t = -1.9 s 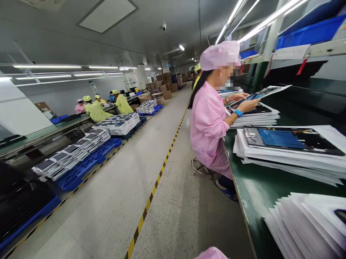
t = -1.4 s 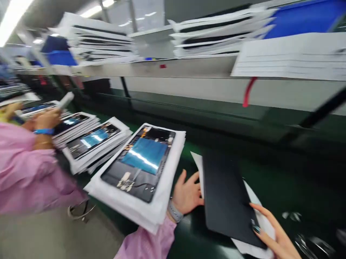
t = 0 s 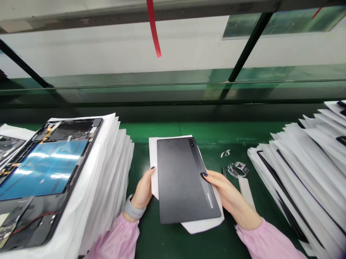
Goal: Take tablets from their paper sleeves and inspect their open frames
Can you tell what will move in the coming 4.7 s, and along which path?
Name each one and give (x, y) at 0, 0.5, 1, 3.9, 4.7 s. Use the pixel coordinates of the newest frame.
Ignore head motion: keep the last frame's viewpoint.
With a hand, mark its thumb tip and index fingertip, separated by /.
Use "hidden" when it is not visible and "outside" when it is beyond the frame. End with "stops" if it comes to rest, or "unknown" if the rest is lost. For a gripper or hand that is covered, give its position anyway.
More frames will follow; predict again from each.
black tablet frame with blue film: (185, 180) (183, 179) (194, 165) (176, 201) (180, 188)
white paper sleeve: (199, 225) (190, 217) (196, 197) (180, 189) (182, 131)
left hand: (157, 166)/(164, 168) (164, 174)/(164, 171) (170, 185)/(175, 178) (146, 199)/(153, 195) unknown
right hand: (202, 176)/(198, 175) (202, 170)/(200, 166) (211, 169)/(208, 164) unknown

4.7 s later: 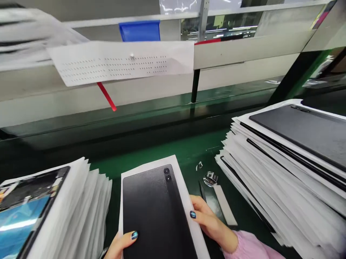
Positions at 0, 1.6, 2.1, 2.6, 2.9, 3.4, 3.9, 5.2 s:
black tablet frame with blue film: (155, 219) (167, 228) (166, 226) (155, 217) (150, 213) (164, 181) (155, 203) (158, 208)
white paper sleeve: (151, 165) (168, 184) (169, 185) (168, 226) (168, 256) (164, 232) (139, 234) (135, 240)
right hand: (191, 216)/(177, 206) (189, 202)/(181, 193) (194, 211)/(184, 199) (189, 185)/(191, 185) (176, 204)/(183, 207) (190, 197)/(186, 185) (174, 232)/(164, 228) (184, 202)/(184, 203)

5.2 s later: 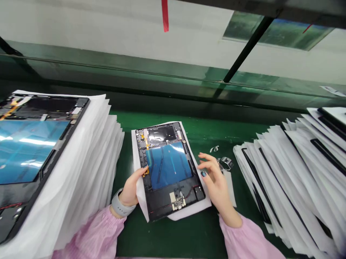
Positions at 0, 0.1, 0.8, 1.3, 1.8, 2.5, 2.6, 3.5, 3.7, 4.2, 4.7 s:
black tablet frame with blue film: (168, 168) (172, 172) (173, 176) (184, 182) (182, 180) (190, 169) (189, 174) (182, 191) (182, 192) (185, 194) (183, 196)
white paper sleeve: (141, 187) (142, 189) (143, 189) (155, 172) (210, 169) (159, 167) (157, 170) (180, 134) (179, 135) (183, 138) (183, 139)
left hand: (149, 167)/(153, 170) (150, 167)/(155, 171) (147, 163)/(161, 166) (161, 181)/(165, 170) (160, 178)/(161, 166) (161, 193)/(171, 182) (156, 183)/(166, 178) (148, 170)/(156, 175) (146, 172)/(152, 178) (149, 172)/(158, 172) (144, 175)/(154, 171)
right hand: (199, 172)/(198, 173) (198, 170)/(198, 174) (198, 174)/(193, 153) (200, 171)/(196, 167) (198, 176)/(197, 175) (207, 165)/(203, 161) (205, 168)/(201, 164) (199, 182)/(193, 173) (200, 184)/(195, 172) (208, 194)/(199, 176) (208, 194)/(200, 180)

